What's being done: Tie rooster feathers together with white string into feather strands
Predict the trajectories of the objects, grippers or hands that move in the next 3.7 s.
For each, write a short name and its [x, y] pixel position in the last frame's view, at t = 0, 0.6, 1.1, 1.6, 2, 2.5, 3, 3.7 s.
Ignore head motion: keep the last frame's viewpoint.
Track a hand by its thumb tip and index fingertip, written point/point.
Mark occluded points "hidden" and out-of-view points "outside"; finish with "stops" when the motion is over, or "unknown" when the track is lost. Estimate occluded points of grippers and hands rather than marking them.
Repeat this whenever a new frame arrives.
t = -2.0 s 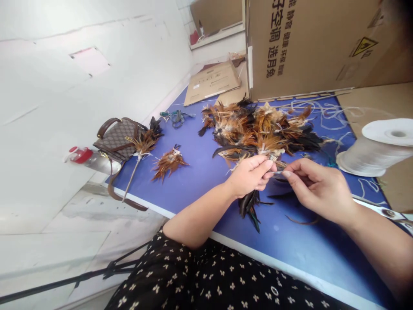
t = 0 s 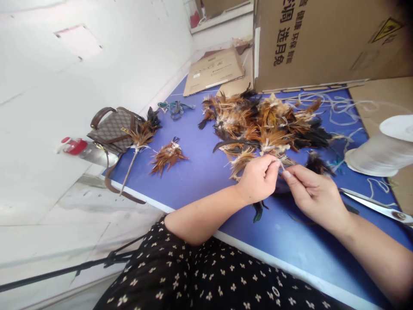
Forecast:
black feather bunch with tied quills: [260, 201] [270, 192] [268, 193] [267, 193] [259, 201] [268, 196] [274, 193] [262, 195]
length of white string: [281, 166] [293, 183] [295, 182] [292, 184] [287, 172] [280, 168] [298, 183] [285, 169]
left hand: [282, 163]/[279, 170] [287, 190]/[287, 195] [287, 186]/[288, 191] [290, 190]/[286, 196] [298, 171]/[286, 180] [280, 159]/[279, 167] [293, 189]/[292, 197] [286, 168]/[288, 172]
right hand: [282, 174]/[287, 187] [291, 179]/[297, 188] [294, 176]/[299, 187] unknown

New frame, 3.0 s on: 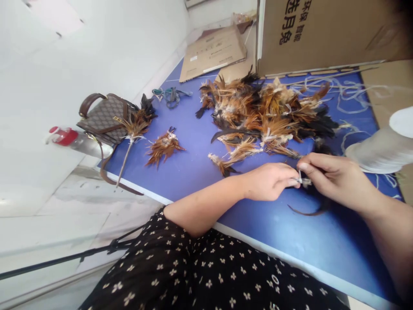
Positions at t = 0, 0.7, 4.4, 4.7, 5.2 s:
black feather bunch with tied quills: [274, 185] [262, 187] [245, 158] stops
spool of white string: [386, 144] [386, 144] [367, 148] [363, 143] outside
length of white string: [300, 176] [287, 161] [268, 155] [273, 158] [288, 165]
left hand: [295, 181]/[293, 189] [289, 160]/[290, 164] [239, 124]/[242, 132] stops
right hand: [298, 169]/[301, 178] [289, 169]/[298, 181] [387, 152]/outside [390, 151]/[401, 125] outside

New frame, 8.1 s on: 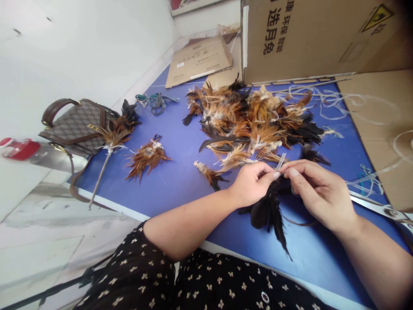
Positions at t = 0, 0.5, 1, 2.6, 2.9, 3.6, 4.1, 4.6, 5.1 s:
black feather bunch with tied quills: [268, 211] [269, 221] [336, 233] [283, 231] [278, 225] [276, 226] [266, 223] [257, 215] [256, 216]
length of white string: [281, 163] [284, 167] [287, 161] [284, 183] [287, 190] [292, 208] [290, 209] [291, 201] [290, 196]
left hand: [285, 174]/[275, 179] [290, 178]/[279, 183] [291, 176]/[285, 181] [288, 183]/[279, 186] [288, 189]/[276, 184] [283, 195]/[278, 192] [287, 192]/[284, 194] [280, 186]/[290, 185] [282, 185]/[284, 183]

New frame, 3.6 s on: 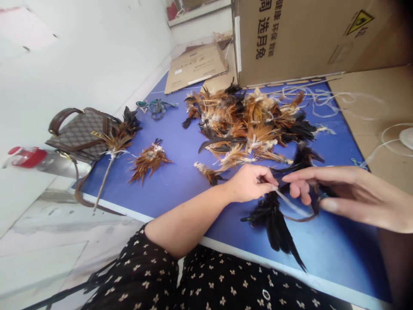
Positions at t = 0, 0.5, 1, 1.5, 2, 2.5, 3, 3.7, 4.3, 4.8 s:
black feather bunch with tied quills: [274, 220] [264, 217] [255, 210] [255, 211] [260, 210] [264, 205] [257, 203] [283, 226] [244, 219] [257, 214]
length of white string: [289, 202] [286, 202] [287, 195] [286, 190] [284, 190] [279, 181] [277, 177] [268, 168] [280, 178] [267, 172]
left hand: [280, 190]/[275, 187] [282, 186]/[280, 189] [276, 181]/[286, 180] [278, 180]/[279, 178] [277, 177]/[277, 177] [266, 174]/[264, 179] [260, 172]/[260, 177] [262, 150]/[272, 168] [285, 167]/[271, 190] [265, 156]/[265, 170]
right hand: [310, 193]/[286, 178] [278, 181]/[274, 183] [281, 180]/[278, 178] [281, 178]/[273, 172] [284, 175]/[279, 172] [293, 171]/[295, 173] [287, 169]/[287, 169] [283, 173]/[286, 181] [268, 186]/[271, 193] [274, 173]/[280, 183]

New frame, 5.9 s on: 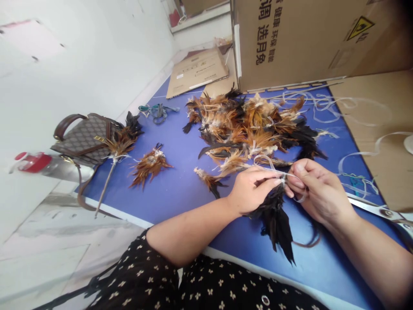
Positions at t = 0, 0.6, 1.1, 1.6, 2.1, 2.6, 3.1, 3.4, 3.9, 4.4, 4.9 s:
black feather bunch with tied quills: [276, 215] [285, 230] [272, 230] [266, 231] [262, 227] [259, 220] [252, 214] [253, 201] [254, 200] [244, 211] [249, 216]
length of white string: [274, 171] [278, 175] [278, 178] [281, 175] [274, 185] [270, 184] [274, 192] [275, 190] [276, 189] [277, 189] [279, 186]
left hand: [282, 181]/[283, 179] [286, 188]/[279, 189] [285, 195]/[276, 190] [280, 196]/[275, 196] [279, 193]/[269, 187] [276, 186]/[262, 183] [277, 191]/[267, 189] [275, 184]/[273, 192] [277, 186]/[275, 192] [277, 185]/[277, 187] [275, 185]/[275, 191]
right hand: [294, 165]/[298, 177] [287, 168]/[289, 178] [284, 169]/[286, 178] [295, 166]/[298, 172] [279, 188]/[267, 179] [275, 200]/[270, 201] [276, 184]/[274, 181] [277, 183]/[277, 182] [281, 188]/[279, 185] [278, 188]/[280, 187] [282, 176]/[282, 179]

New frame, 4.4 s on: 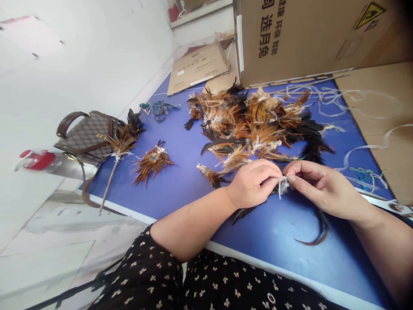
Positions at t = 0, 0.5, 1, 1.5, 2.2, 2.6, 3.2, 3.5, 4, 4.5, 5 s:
black feather bunch with tied quills: [248, 207] [254, 211] [255, 212] [258, 212] [269, 212] [286, 223] [255, 212] [253, 210] [284, 219] [259, 198] [258, 209]
length of white string: [282, 184] [285, 181] [283, 184] [284, 185] [284, 177] [289, 179] [276, 179] [277, 178] [286, 173] [278, 161] [284, 170]
left hand: [282, 180]/[283, 182] [281, 180]/[280, 185] [280, 182]/[279, 186] [281, 183]/[281, 188] [276, 181]/[272, 184] [291, 183]/[279, 182] [279, 174]/[271, 169] [278, 171]/[269, 170] [297, 182]/[284, 184] [281, 160]/[272, 170] [294, 173]/[276, 177]
right hand: [284, 182]/[286, 182] [288, 171]/[287, 174] [285, 181]/[282, 177] [287, 176]/[287, 177] [296, 168]/[295, 167] [286, 174]/[279, 172] [283, 176]/[282, 181] [284, 176]/[283, 181] [288, 171]/[284, 169] [296, 167]/[289, 165] [293, 166]/[291, 170]

